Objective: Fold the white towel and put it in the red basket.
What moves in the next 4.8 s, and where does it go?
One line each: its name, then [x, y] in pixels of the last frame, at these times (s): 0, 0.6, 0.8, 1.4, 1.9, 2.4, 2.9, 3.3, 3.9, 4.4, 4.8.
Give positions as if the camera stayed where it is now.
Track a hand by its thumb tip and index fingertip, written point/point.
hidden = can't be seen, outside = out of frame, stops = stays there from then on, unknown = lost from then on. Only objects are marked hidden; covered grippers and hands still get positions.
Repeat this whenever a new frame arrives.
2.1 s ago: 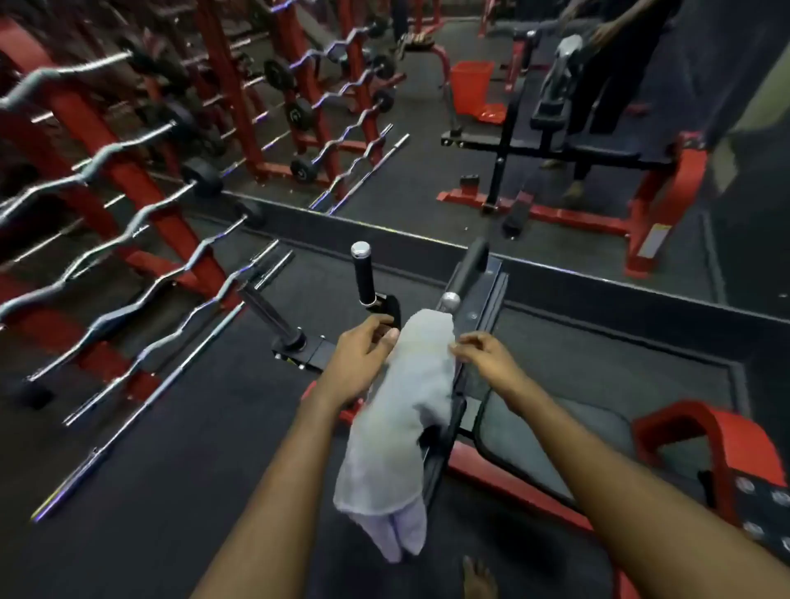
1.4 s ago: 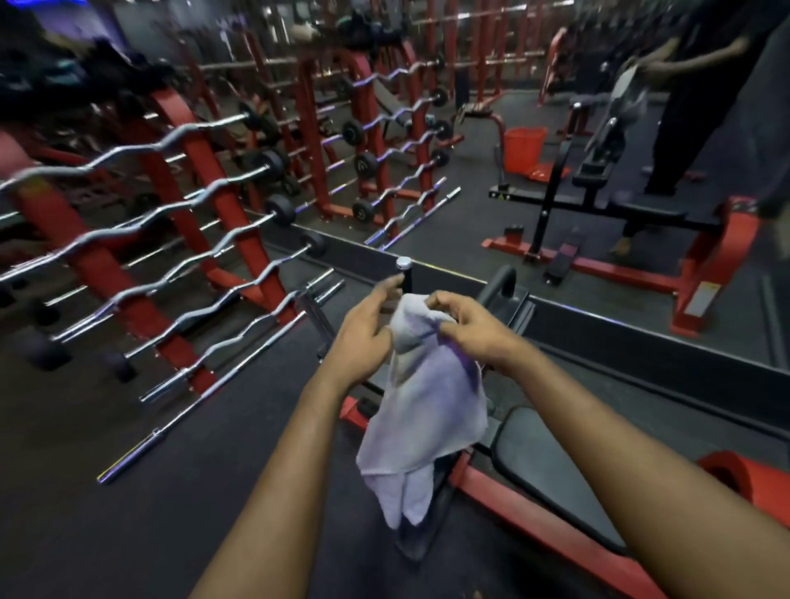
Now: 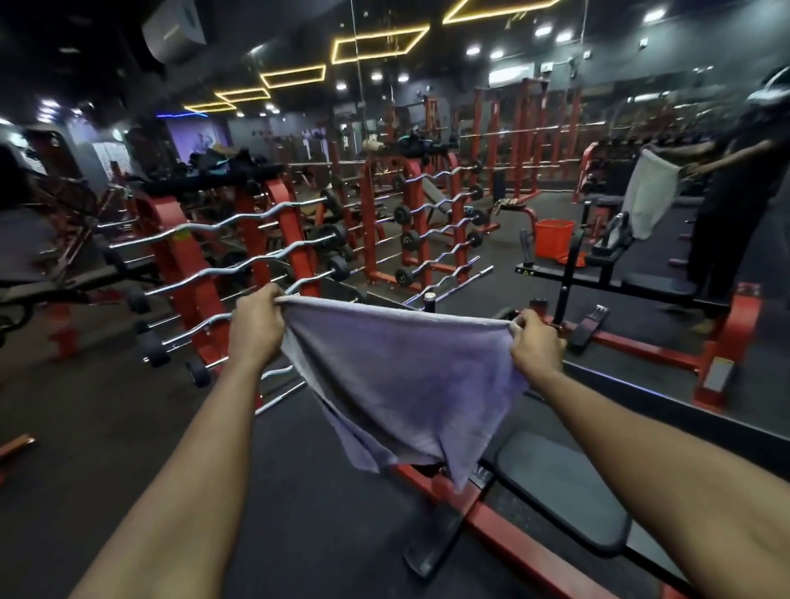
white towel: [405, 377] [392, 423] [399, 436] [399, 441] [424, 417] [410, 424] [427, 336] [421, 412] [424, 381] [345, 374] [56, 488]
left hand: [269, 308]/[284, 304] [246, 284]/[241, 291] [258, 320]/[249, 327] [387, 301]/[392, 325] [387, 381]/[400, 344] [372, 340]/[367, 340] [395, 327]/[366, 292] [396, 348]/[388, 328] [383, 331]/[379, 321] [275, 358]/[262, 350] outside
right hand: [513, 329]/[512, 331] [511, 317]/[523, 330] [504, 323]/[517, 328] [392, 340]/[405, 336] [439, 310]/[424, 307] [488, 342]/[480, 336] [448, 329]/[452, 323] [471, 354]/[481, 326] [485, 361]/[477, 342] [386, 336]/[390, 333] [134, 387]/[136, 385]

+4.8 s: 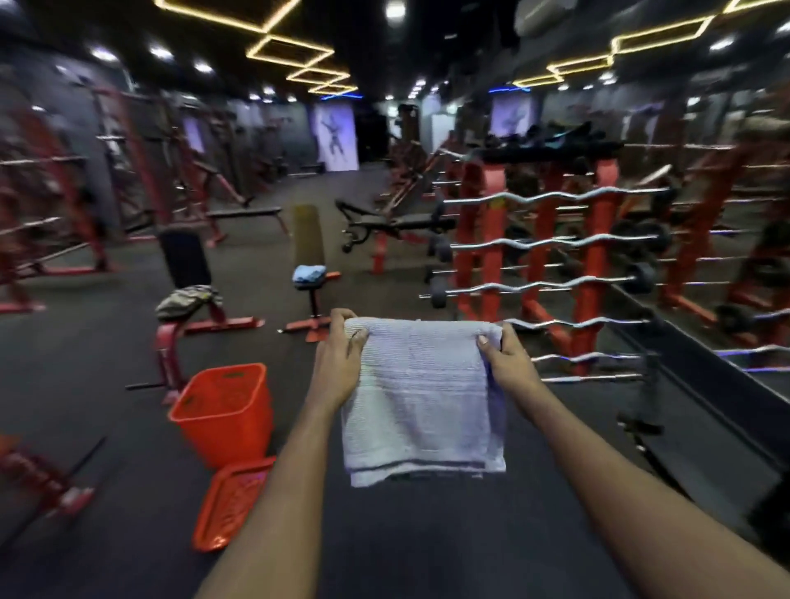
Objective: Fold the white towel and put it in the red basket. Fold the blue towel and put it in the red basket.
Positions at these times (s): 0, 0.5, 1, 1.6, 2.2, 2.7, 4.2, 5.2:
white towel: [423, 398] [246, 338] [206, 297] [190, 312] [214, 371] [208, 323] hidden hidden
left hand: [365, 331]/[357, 323] [203, 313]/[195, 310] [164, 301]/[157, 301] [161, 329]/[156, 331] [189, 382]/[181, 391] [182, 314]/[184, 317] [282, 249]/[282, 251] [295, 266]/[298, 263]
right hand: [478, 338]/[479, 336] [293, 306]/[298, 310] [232, 286]/[236, 289] [202, 304]/[202, 304] [213, 360]/[212, 360] [210, 307]/[208, 306] [301, 257]/[303, 259] [302, 259]/[303, 257]

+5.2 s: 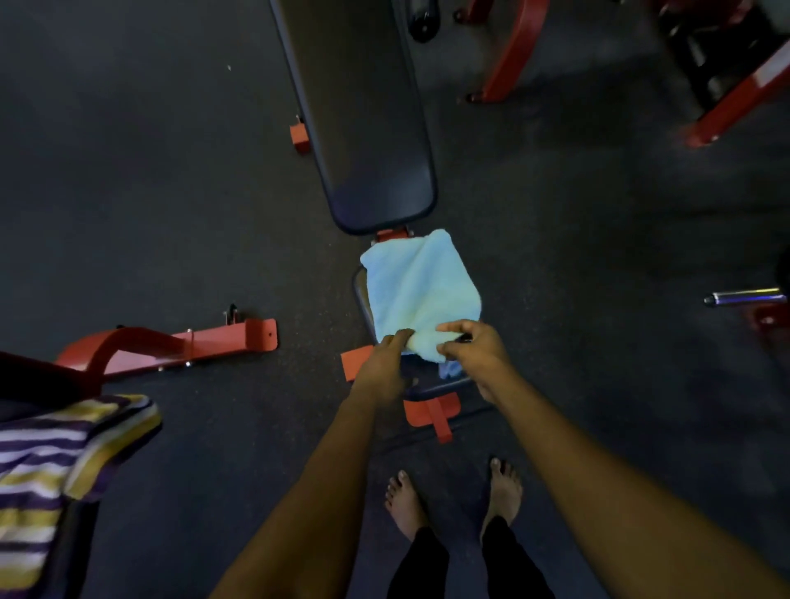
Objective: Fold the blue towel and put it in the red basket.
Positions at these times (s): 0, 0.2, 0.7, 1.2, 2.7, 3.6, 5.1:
blue towel: [420, 294] [427, 274] [412, 217] outside [408, 95] outside outside
left hand: [411, 382]/[410, 334] [401, 313]/[402, 297] outside outside unknown
right hand: [440, 352]/[438, 335] [484, 279]/[468, 272] [600, 43]/outside unknown

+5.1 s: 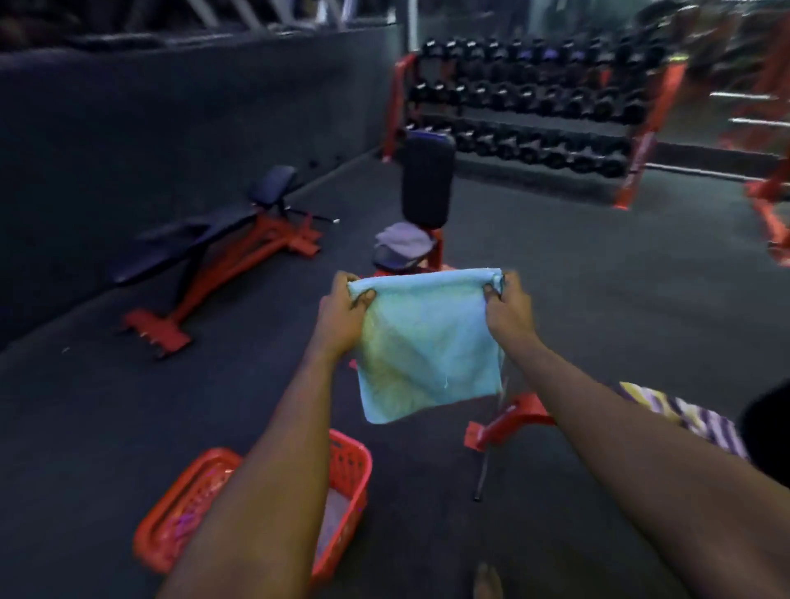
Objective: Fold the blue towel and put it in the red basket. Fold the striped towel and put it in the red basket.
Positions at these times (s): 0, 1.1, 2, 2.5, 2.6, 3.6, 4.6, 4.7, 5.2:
blue towel: [428, 343] [332, 519] [334, 507] [334, 507] [334, 507] hidden hidden hidden hidden
purple, yellow and white striped towel: [685, 415] [685, 415] [685, 415] [685, 415] [685, 415] [685, 415] [730, 414] [744, 395] outside
left hand: [371, 295]/[359, 288] [247, 469]/[237, 476] [257, 302]/[258, 309] [421, 247]/[421, 250] [470, 248]/[470, 253] [721, 365]/[714, 365] [753, 392]/[748, 384] [771, 369]/[759, 358] outside
right hand: [493, 286]/[494, 286] [308, 408]/[311, 406] [329, 288]/[326, 288] [499, 263]/[495, 260] [550, 272]/[547, 269] [783, 423]/[784, 420] [789, 398]/[784, 388] outside outside

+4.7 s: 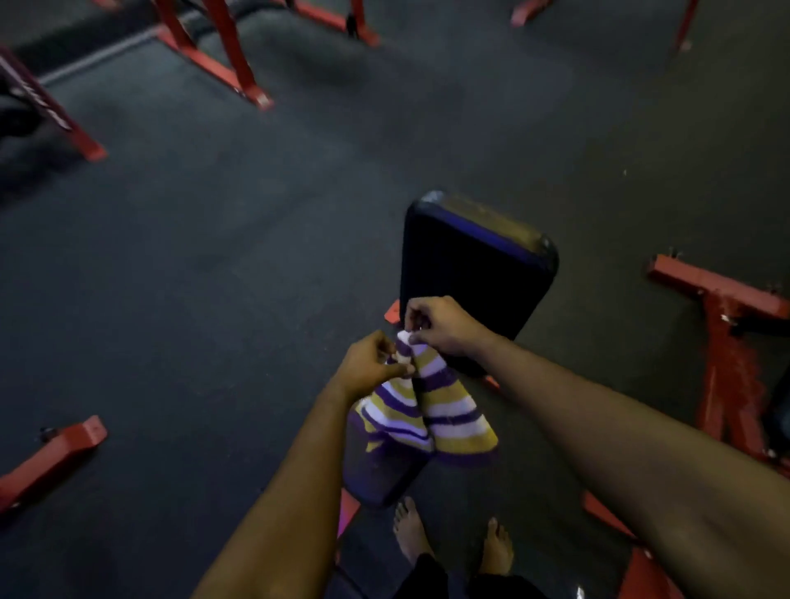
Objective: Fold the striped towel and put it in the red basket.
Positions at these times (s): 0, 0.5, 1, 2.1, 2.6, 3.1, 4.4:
purple, yellow and white striped towel: [422, 403] [396, 294] [356, 259] [273, 308] [260, 395] [271, 381] outside
left hand: [412, 373]/[391, 360] [320, 227]/[317, 228] [194, 231]/[178, 213] outside [38, 295]/[69, 269] [168, 424]/[170, 313] unknown
right hand: [416, 344]/[413, 336] [373, 223]/[399, 212] [474, 112]/[462, 100] [396, 111]/[438, 102] [98, 319]/[61, 279] [179, 196]/[130, 207] [137, 348]/[123, 353]

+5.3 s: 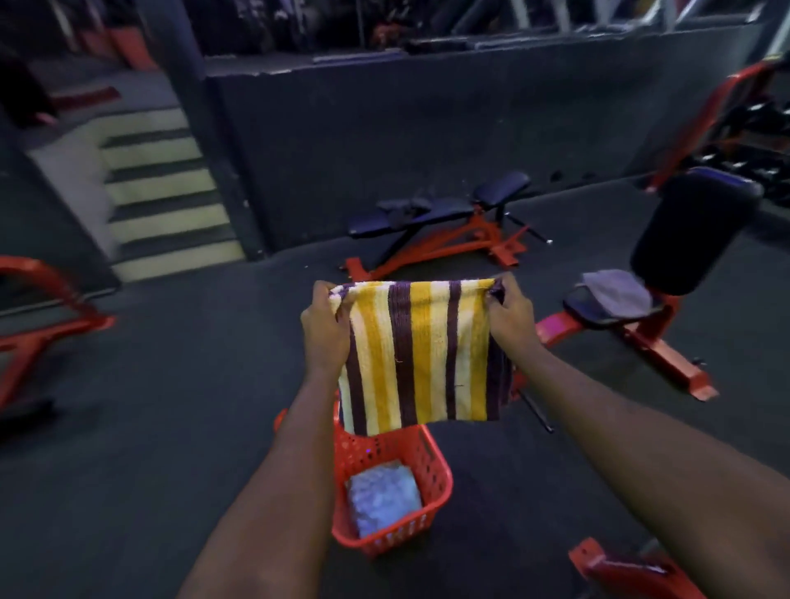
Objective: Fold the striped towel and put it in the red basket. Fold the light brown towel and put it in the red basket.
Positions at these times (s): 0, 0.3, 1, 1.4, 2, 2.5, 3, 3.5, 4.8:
purple, yellow and white striped towel: [420, 356] [350, 364] [365, 415] [366, 433] [371, 387] [371, 387] hidden hidden hidden
light brown (greyish) towel: [616, 293] [616, 293] [616, 293] [616, 293] [616, 293] [616, 293] [616, 293] [616, 293] [630, 259]
left hand: [351, 290]/[338, 298] [291, 323]/[280, 336] [320, 397]/[310, 405] [327, 413]/[317, 415] [336, 268]/[336, 273] [414, 202]/[415, 209] [564, 204]/[562, 210] [612, 222]/[607, 225] [630, 256]/[637, 251]
right hand: [492, 299]/[490, 296] [419, 311]/[413, 306] [402, 388]/[401, 385] [392, 401]/[401, 390] [399, 268]/[403, 266] [488, 218]/[489, 216] [640, 229]/[638, 229] [666, 249]/[666, 248] [641, 270]/[642, 261]

